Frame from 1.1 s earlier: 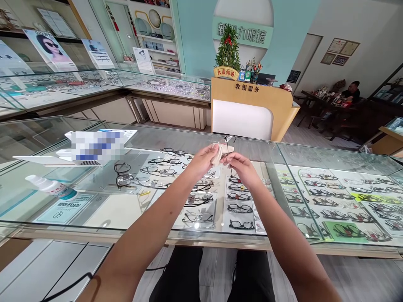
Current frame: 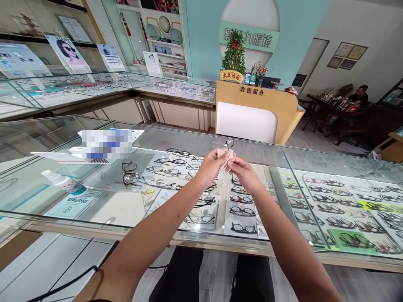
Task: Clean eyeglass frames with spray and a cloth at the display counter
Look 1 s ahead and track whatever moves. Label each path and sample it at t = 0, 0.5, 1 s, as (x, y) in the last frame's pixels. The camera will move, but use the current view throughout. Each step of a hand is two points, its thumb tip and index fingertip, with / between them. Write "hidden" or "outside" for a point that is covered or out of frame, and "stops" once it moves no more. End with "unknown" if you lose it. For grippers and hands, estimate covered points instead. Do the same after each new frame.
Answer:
left hand: (232, 152)/(231, 156) (229, 151)/(230, 153) (225, 145)/(228, 154)

